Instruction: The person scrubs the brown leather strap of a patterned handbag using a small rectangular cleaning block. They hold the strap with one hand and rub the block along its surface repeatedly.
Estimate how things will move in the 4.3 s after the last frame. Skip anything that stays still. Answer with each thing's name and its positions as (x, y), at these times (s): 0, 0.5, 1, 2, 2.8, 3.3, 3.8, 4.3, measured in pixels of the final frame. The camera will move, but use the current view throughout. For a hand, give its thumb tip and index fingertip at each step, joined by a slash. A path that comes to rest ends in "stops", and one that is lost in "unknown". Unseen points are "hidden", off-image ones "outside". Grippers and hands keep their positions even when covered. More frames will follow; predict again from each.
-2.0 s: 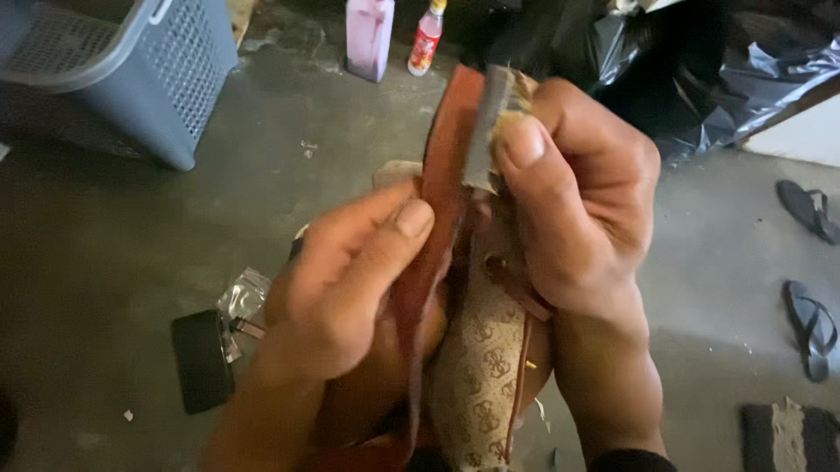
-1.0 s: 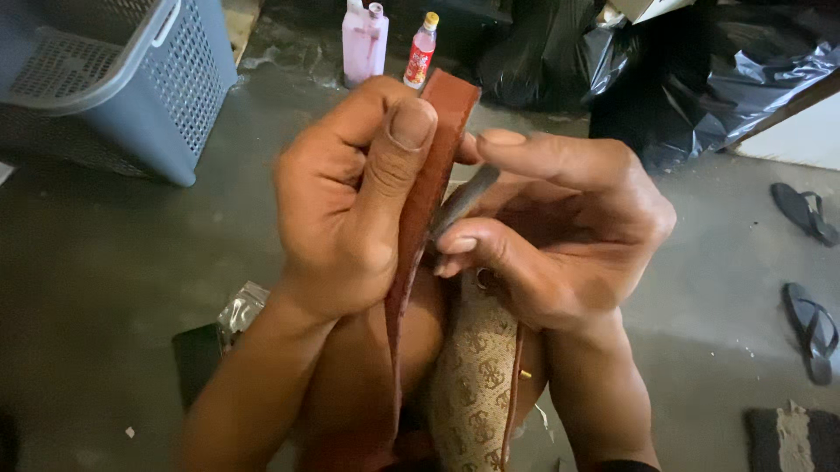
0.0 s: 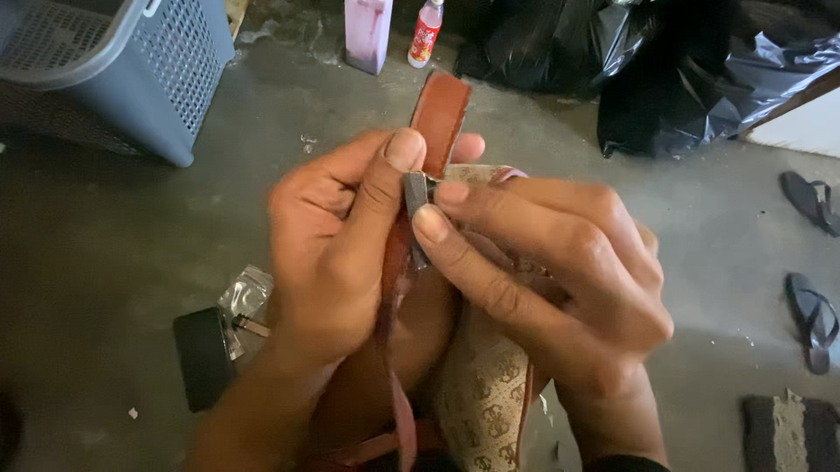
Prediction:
patterned handbag with brown leather strap: (483, 357) (464, 368) (452, 417) (447, 405) (465, 348) (474, 346) (472, 336) (462, 340)
small grey and yellow cleaning block: (419, 203) (385, 196) (379, 262) (353, 286) (498, 190) (497, 263) (419, 248) (408, 237)
left hand: (414, 148)/(465, 149) (368, 156)/(440, 144) (352, 174)/(424, 169) (359, 175)/(405, 211) (358, 178)/(428, 200) (372, 185)/(383, 244) (384, 185)/(388, 255) (364, 192)/(384, 249)
right hand: (450, 217)/(427, 223) (442, 208)/(396, 194) (433, 283)/(416, 289) (401, 278)/(366, 292) (521, 187)/(532, 174) (505, 238)/(573, 156) (410, 277)/(454, 225) (409, 203)/(448, 186)

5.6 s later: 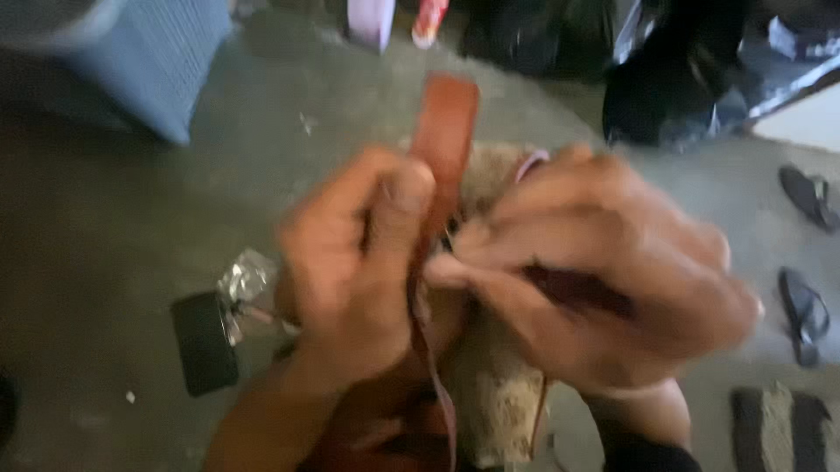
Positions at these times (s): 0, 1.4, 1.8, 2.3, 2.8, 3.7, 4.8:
patterned handbag with brown leather strap: (496, 361) (458, 308) (457, 336) (450, 235) (443, 410) (465, 384) (463, 416)
small grey and yellow cleaning block: (446, 244) (611, 235) (490, 240) (366, 354) (403, 314) (451, 255) (410, 340)
left hand: (415, 160)/(422, 218) (306, 101)/(381, 141) (304, 103)/(368, 186) (325, 127)/(363, 204) (432, 165)/(428, 218) (436, 171)/(434, 230) (445, 167)/(420, 242)
right hand: (516, 241)/(451, 274) (553, 255)/(598, 220) (496, 277)/(582, 189) (364, 390)/(398, 361) (389, 366)/(417, 380) (442, 289)/(467, 318) (398, 384)/(420, 377)

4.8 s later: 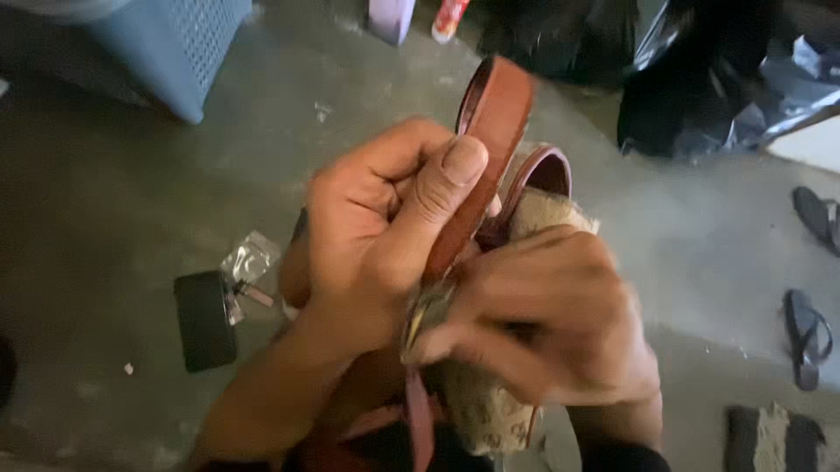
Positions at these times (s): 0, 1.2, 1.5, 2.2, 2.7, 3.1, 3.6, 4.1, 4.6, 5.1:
patterned handbag with brown leather strap: (479, 391) (501, 368) (502, 389) (493, 365) (504, 402) (503, 387) (496, 382) (484, 402) (486, 370) (488, 386)
small grey and yellow cleaning block: (427, 317) (453, 263) (437, 294) (451, 257) (431, 310) (443, 277) (434, 289) (416, 330) (452, 258) (440, 287)
left hand: (479, 141)/(446, 218) (493, 144)/(481, 202) (490, 141)/(471, 202) (483, 137)/(463, 209) (491, 144)/(490, 210) (486, 145)/(469, 211) (458, 133)/(470, 199) (469, 136)/(483, 196) (460, 136)/(468, 201) (475, 141)/(466, 202)
right hand: (414, 358)/(433, 356) (422, 346)/(431, 360) (459, 263)/(485, 295) (422, 346)/(467, 356) (462, 263)/(496, 297) (465, 247)/(491, 286) (420, 343)/(431, 343) (452, 273)/(451, 316) (420, 325)/(428, 355) (453, 269)/(483, 291)

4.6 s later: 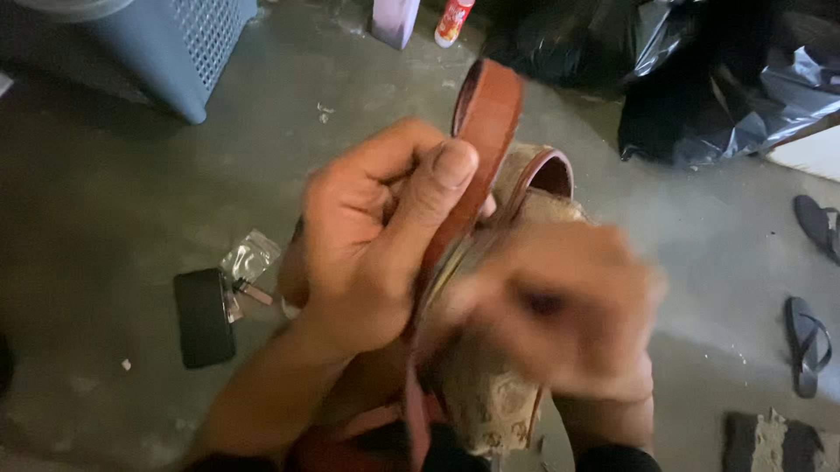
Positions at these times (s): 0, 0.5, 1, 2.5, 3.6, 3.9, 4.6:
patterned handbag with brown leather strap: (483, 378) (484, 394) (474, 425) (471, 372) (464, 417) (471, 371) (469, 418)
small grey and yellow cleaning block: (450, 267) (438, 296) (411, 334) (470, 266) (408, 352) (464, 274) (412, 342)
left hand: (458, 149)/(466, 212) (472, 154)/(464, 212) (469, 151)/(462, 207) (470, 156)/(455, 211) (472, 161)/(465, 218) (472, 166)/(462, 220) (472, 168)/(475, 222)
right hand: (418, 333)/(426, 363) (451, 278)/(481, 300) (394, 393)/(444, 380) (442, 313)/(475, 323) (428, 359)/(421, 368) (458, 322)/(489, 326) (409, 371)/(466, 358)

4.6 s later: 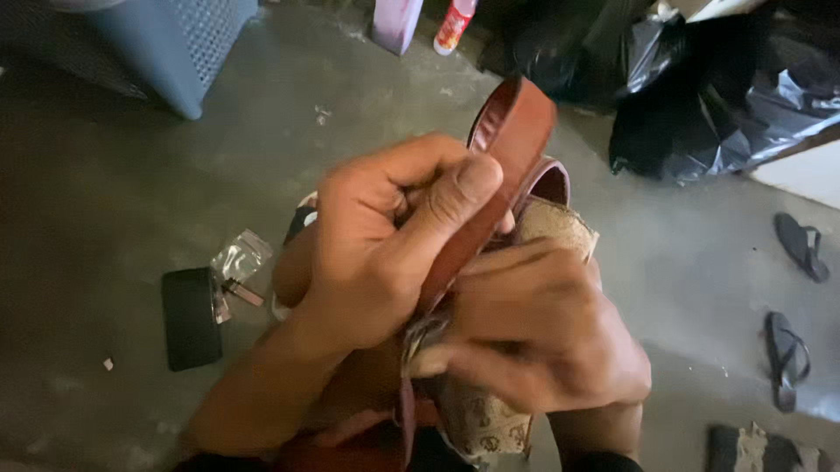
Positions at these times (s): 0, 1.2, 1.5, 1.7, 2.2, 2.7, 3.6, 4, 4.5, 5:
patterned handbag with brown leather strap: (483, 413) (479, 370) (475, 407) (476, 407) (494, 366) (482, 393) (492, 367) (492, 372) (485, 366) (480, 405)
small grey and yellow cleaning block: (423, 338) (455, 278) (423, 332) (428, 322) (474, 262) (455, 303) (480, 258) (487, 268) (484, 247) (433, 318)
left hand: (492, 168)/(490, 222) (486, 157)/(516, 211) (490, 156)/(516, 206) (492, 160)/(516, 211) (491, 152)/(516, 192) (498, 161)/(511, 197) (490, 165)/(520, 176) (500, 175)/(516, 194) (486, 175)/(497, 193) (476, 161)/(502, 177)
right hand: (421, 367)/(475, 357) (429, 325)/(453, 348) (449, 313)/(449, 345) (441, 324)/(481, 339) (465, 276)/(487, 321) (436, 335)/(484, 350) (491, 242)/(504, 297) (484, 263)/(526, 306) (474, 328)/(487, 334) (435, 347)/(497, 355)

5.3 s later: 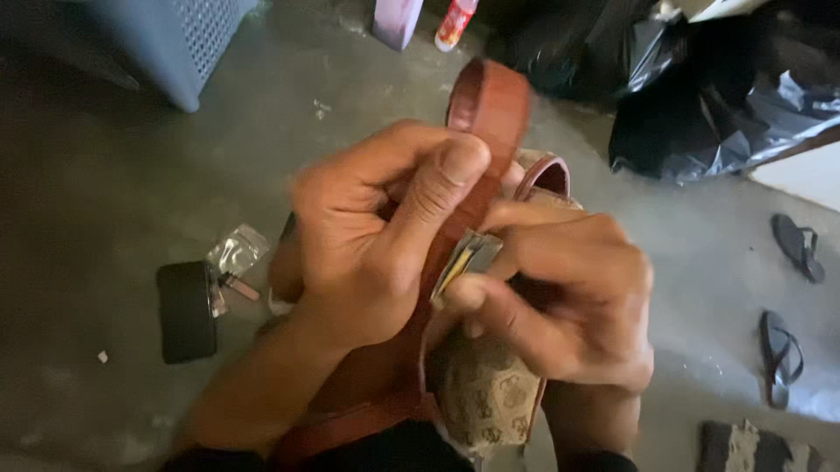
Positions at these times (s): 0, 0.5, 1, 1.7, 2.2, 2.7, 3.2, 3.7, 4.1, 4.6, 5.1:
patterned handbag with brown leather strap: (483, 370) (474, 382) (474, 401) (482, 353) (475, 397) (480, 355) (488, 379) (484, 360) (493, 353) (483, 377) (488, 350)
small grey and yellow cleaning block: (465, 264) (438, 287) (431, 313) (487, 232) (431, 306) (479, 224) (449, 275) (457, 237) (483, 219) (448, 267) (476, 219)
left hand: (460, 156)/(492, 174) (465, 152)/(473, 191) (477, 147)/(499, 185) (475, 151)/(508, 199) (492, 170)/(500, 205) (478, 167)/(511, 189) (470, 153)/(495, 183) (466, 160)/(470, 219) (438, 133)/(409, 214) (459, 141)/(413, 220) (447, 138)/(400, 215)
right hand: (459, 272)/(484, 320) (418, 333)/(432, 346) (458, 303)/(537, 269) (469, 246)/(534, 293) (430, 335)/(440, 343) (473, 235)/(492, 293) (434, 317)/(487, 336) (474, 221)/(497, 275) (475, 229)/(482, 278) (443, 300)/(459, 336) (490, 213)/(489, 263)

